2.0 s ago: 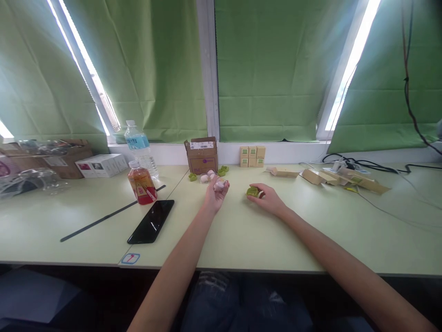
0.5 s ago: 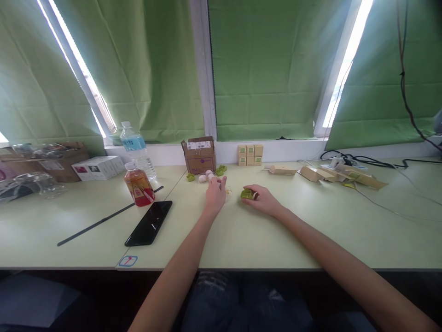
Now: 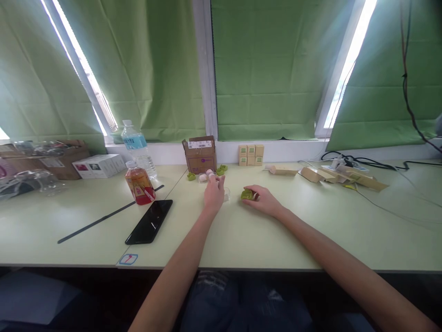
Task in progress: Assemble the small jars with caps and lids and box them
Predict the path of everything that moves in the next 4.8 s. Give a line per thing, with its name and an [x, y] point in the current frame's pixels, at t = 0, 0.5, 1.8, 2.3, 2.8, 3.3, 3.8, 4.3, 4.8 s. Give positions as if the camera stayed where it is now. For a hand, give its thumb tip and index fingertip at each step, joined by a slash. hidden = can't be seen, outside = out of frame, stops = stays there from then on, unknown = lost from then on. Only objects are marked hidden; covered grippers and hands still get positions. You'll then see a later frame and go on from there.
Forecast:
small pink peach-shaped jar: [218, 183] [226, 181] [240, 189] [242, 190] [244, 193] [254, 187] [247, 188] [242, 185] [247, 188]
green leaf-shaped lid: [247, 195] [248, 191] [248, 192] [249, 193] [250, 196] [256, 194] [253, 189] [248, 185] [254, 189]
left hand: [222, 177]/[221, 183] [234, 174]/[230, 176] [246, 191]/[242, 187] [246, 190]/[243, 188] [247, 190]/[243, 190] [253, 194]/[254, 185] [250, 188]/[249, 184] [247, 186]/[244, 181] [253, 190]/[253, 184]
right hand: [243, 201]/[243, 190] [245, 197]/[245, 187] [244, 196]/[242, 187] [245, 197]/[242, 189] [242, 202]/[241, 193] [256, 189]/[250, 193] [248, 192]/[246, 186] [245, 191]/[244, 178] [246, 193]/[247, 186]

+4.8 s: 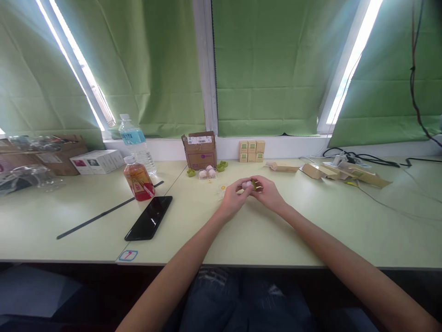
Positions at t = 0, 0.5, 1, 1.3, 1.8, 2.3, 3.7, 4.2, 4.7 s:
small pink peach-shaped jar: [247, 184] [245, 186] [246, 188] [246, 184] [247, 195] [246, 193] [251, 189] [248, 186] [247, 192]
green leaf-shaped lid: [255, 185] [251, 187] [251, 189] [251, 185] [252, 194] [251, 193] hidden [243, 188] [241, 192]
left hand: [253, 187]/[253, 181] [252, 184]/[248, 183] [254, 189]/[247, 188] [251, 189]/[248, 185] [249, 198]/[248, 200] [250, 199]/[247, 201] [252, 195]/[251, 187] [251, 194]/[250, 184] [249, 199]/[249, 193]
right hand: [247, 190]/[247, 182] [247, 192]/[245, 184] [247, 193]/[245, 185] [246, 192]/[245, 180] [247, 203]/[241, 189] [250, 201]/[242, 191] [252, 200]/[244, 186] [250, 193]/[244, 179] [249, 197]/[241, 186]

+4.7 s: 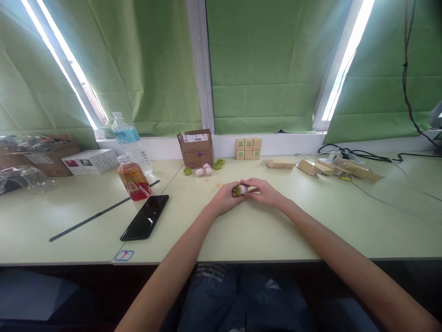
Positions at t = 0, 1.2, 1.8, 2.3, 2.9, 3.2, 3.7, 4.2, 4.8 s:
left hand: [246, 197]/[246, 190] [252, 203]/[249, 198] [255, 205]/[254, 201] [251, 199]/[247, 195] [249, 196]/[243, 188] [249, 197]/[245, 190] [250, 197]/[246, 193] [250, 200]/[247, 195] [246, 193]/[243, 194]
right hand: [246, 194]/[238, 183] [244, 203]/[235, 186] [244, 187]/[240, 197] [241, 191]/[238, 184] [244, 183]/[242, 178] [246, 184]/[243, 181] [245, 189]/[240, 187] [245, 192]/[244, 196] [242, 186]/[240, 187]

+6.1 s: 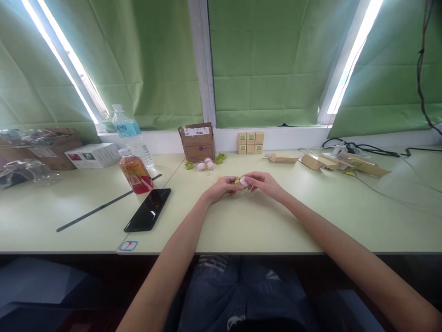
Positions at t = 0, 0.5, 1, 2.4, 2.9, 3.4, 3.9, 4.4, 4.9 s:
small pink peach-shaped jar: [244, 182] [244, 184] [235, 167] hidden hidden hidden hidden hidden hidden
green leaf-shaped lid: [238, 182] [237, 183] [230, 170] [218, 173] [234, 176] [241, 178] stops
left hand: [244, 188]/[244, 187] [244, 191]/[246, 188] [235, 165]/[236, 170] [225, 176]/[218, 167] [241, 180]/[233, 171] [244, 182]/[240, 175] [241, 179]/[238, 170] [243, 184]/[242, 171] [243, 183]/[241, 171]
right hand: [245, 179]/[241, 180] [257, 172]/[257, 176] [259, 171]/[261, 183] [258, 176]/[258, 182] [239, 190]/[241, 176] [241, 190]/[243, 187] [241, 190]/[243, 165] stops

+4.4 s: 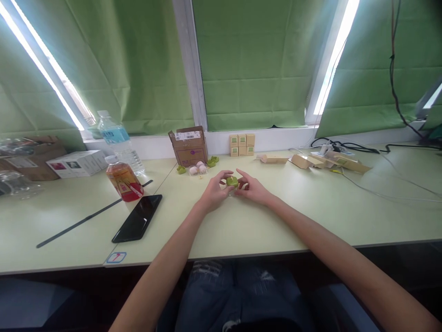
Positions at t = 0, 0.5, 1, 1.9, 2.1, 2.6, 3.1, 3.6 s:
green leaf-shaped lid: [232, 182] [231, 182] [232, 183] [233, 187] [233, 186] [228, 182] [224, 179] [222, 179]
small open kraft box: [274, 160] [274, 160] [274, 160] [274, 160] [274, 160] [274, 160] [274, 160] [252, 161]
left hand: [235, 187]/[233, 174] [235, 186]/[233, 174] [234, 187]/[236, 180] [232, 181]/[231, 174] [232, 181]/[230, 171] [233, 188]/[231, 176] [226, 183]/[225, 174] [230, 177]/[224, 165]
right hand: [235, 193]/[234, 169] [234, 193]/[233, 170] [234, 193]/[233, 170] [234, 193]/[232, 172] [235, 192]/[233, 171] [251, 178]/[243, 169] [264, 163]/[262, 150] [261, 169]/[253, 159]

